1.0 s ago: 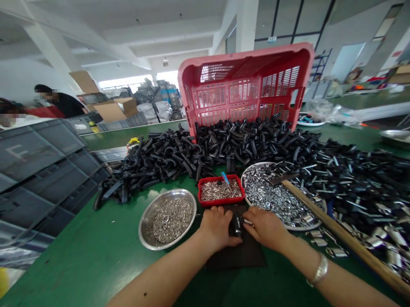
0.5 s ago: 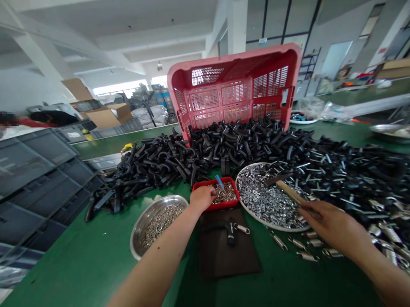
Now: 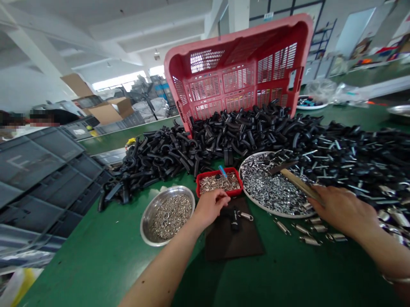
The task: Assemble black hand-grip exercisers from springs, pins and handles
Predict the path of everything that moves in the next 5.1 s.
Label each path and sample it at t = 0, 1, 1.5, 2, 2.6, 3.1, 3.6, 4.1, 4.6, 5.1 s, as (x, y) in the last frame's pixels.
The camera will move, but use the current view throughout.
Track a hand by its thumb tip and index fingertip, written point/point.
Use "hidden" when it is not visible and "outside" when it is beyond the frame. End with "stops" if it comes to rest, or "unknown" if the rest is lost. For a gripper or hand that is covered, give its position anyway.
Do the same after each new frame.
wooden-handled hammer: (312, 193) (314, 192) (283, 215) (270, 217) (328, 196) stops
black gripper handle with spring: (233, 217) (233, 217) (231, 214) (229, 216) (242, 211) (239, 218) (239, 218) (245, 223) (240, 227) (245, 233)
black hooked gripper handle: hidden hidden hidden hidden hidden (183, 162) (175, 164) (229, 200) (221, 206) (229, 212)
small metal pin: (227, 200) (241, 211) hidden hidden hidden hidden hidden hidden hidden hidden
left hand: (227, 196)/(228, 197) (239, 206)/(239, 211) (236, 234)/(229, 207) (237, 231)/(228, 207) (260, 225)/(238, 201) (186, 168)/(192, 166) (182, 178)/(178, 166) (230, 200)/(234, 193) (227, 204)/(229, 200) (232, 208)/(242, 216)
right hand: (307, 197)/(311, 191) (307, 194)/(312, 193) (290, 228)/(277, 203) (277, 228)/(265, 205) (248, 197)/(241, 198) (243, 200)/(244, 202) (243, 199)/(244, 200) (243, 205)/(248, 208) (240, 212)/(244, 213) (241, 212)/(244, 218)

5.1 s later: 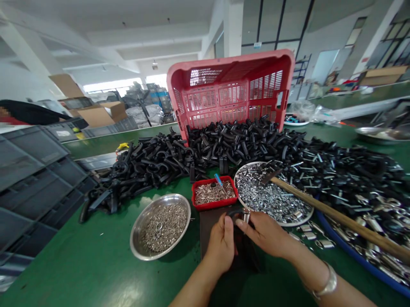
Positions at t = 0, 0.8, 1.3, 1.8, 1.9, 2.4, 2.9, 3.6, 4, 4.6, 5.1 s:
black gripper handle with spring: (243, 240) (242, 239) (237, 229) (237, 235) (230, 239) (230, 239) (230, 239) (236, 243) (233, 241) (227, 243) (228, 239)
black hooked gripper handle: (231, 218) (233, 215) (233, 210) (237, 211) (224, 218) (224, 218) (224, 218) (231, 220) (230, 221) (220, 221) (221, 220)
small metal pin: hidden hidden hidden hidden hidden (216, 192) (231, 220) (236, 225) hidden hidden hidden
small metal pin: hidden hidden hidden hidden hidden (229, 186) (245, 218) (245, 219) (246, 223) (235, 221) hidden
left hand: (230, 216)/(239, 224) (258, 241)/(230, 209) (248, 246)/(230, 209) (230, 217)/(224, 200) (220, 198)/(215, 194) (216, 194)/(215, 193) (231, 215)/(227, 216) (236, 225)/(233, 224) (250, 257)/(236, 224) (241, 260)/(223, 216) (241, 261)/(223, 215)
right hand: (238, 220)/(241, 226) (237, 213)/(230, 216) (248, 200)/(248, 205) (223, 191)/(222, 192) (227, 192)/(226, 192) (231, 189)/(227, 189) (246, 218)/(244, 218) (252, 220)/(247, 224) (251, 222)/(246, 224) (240, 222)/(234, 220) (295, 201)/(297, 197)

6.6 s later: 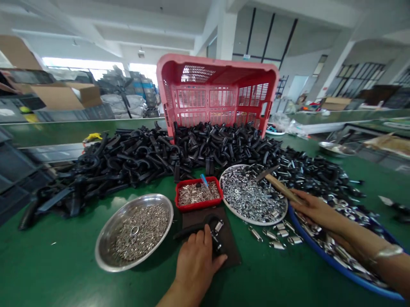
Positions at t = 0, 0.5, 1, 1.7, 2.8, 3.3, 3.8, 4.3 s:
black gripper handle with spring: (216, 244) (217, 247) (212, 246) (210, 246) (206, 250) stops
black hooked gripper handle: (197, 228) (203, 229) (201, 221) (199, 220) (197, 221) (190, 235) stops
blue-handled screwdriver: (205, 182) (205, 182) (205, 182) (226, 201) (235, 202) (214, 178) stops
left hand: (220, 254)/(209, 228) (212, 204)/(218, 229) (207, 221)/(201, 209) (205, 219)/(200, 208) (204, 221)/(199, 209) (155, 234)/(153, 230) (147, 219)/(150, 219) (197, 221)/(198, 220)
right hand: (293, 201)/(291, 190) (225, 221)/(219, 217) (216, 201)/(216, 200) (221, 201)/(223, 198) (225, 201)/(229, 199) (190, 196)/(196, 199) unknown

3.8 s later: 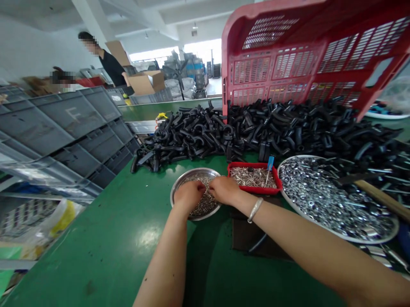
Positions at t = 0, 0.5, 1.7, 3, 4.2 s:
black hooked gripper handle: (240, 217) (240, 217) (259, 203) (254, 215) (255, 216)
left hand: (204, 189)/(205, 189) (253, 204)/(253, 204) (268, 209)/(266, 211) (253, 207)/(254, 207) (256, 209)/(256, 207)

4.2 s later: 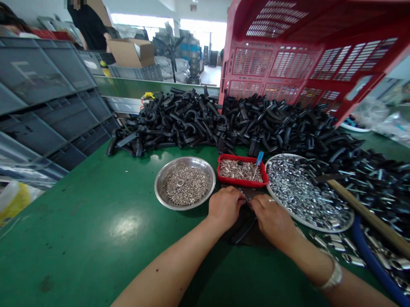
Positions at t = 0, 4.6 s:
black gripper handle with spring: (246, 227) (136, 232)
black hooked gripper handle: (242, 207) (176, 219)
right hand: (259, 208)/(252, 208) (357, 198)/(350, 189)

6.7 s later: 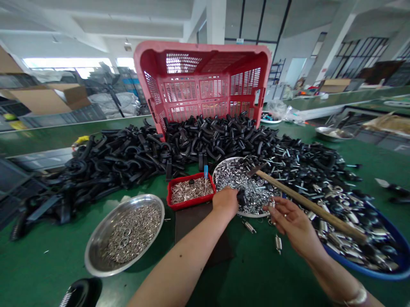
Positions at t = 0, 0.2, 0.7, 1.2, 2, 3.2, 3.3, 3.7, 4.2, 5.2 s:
black gripper handle: (241, 198) (240, 196) (222, 223) (218, 228) (216, 230) (213, 227) stops
steel coil spring: (270, 206) (269, 203) (239, 204) (232, 210) (220, 204) hidden hidden hidden hidden hidden
left hand: (237, 199)/(238, 197) (237, 198)/(237, 195) (236, 211)/(228, 212) (229, 211)/(223, 214) (222, 213)/(222, 214) (208, 206)/(216, 211) (208, 206)/(216, 211) (209, 205)/(216, 211) (210, 205)/(218, 211) (213, 205)/(215, 210)
right hand: (271, 210)/(270, 200) (272, 205)/(267, 200) (242, 204)/(240, 200) (235, 207)/(234, 203) (218, 204)/(221, 197) (257, 206)/(253, 208) (253, 204)/(251, 206) (250, 197)/(249, 196) (252, 192)/(248, 190) (222, 202)/(217, 196)

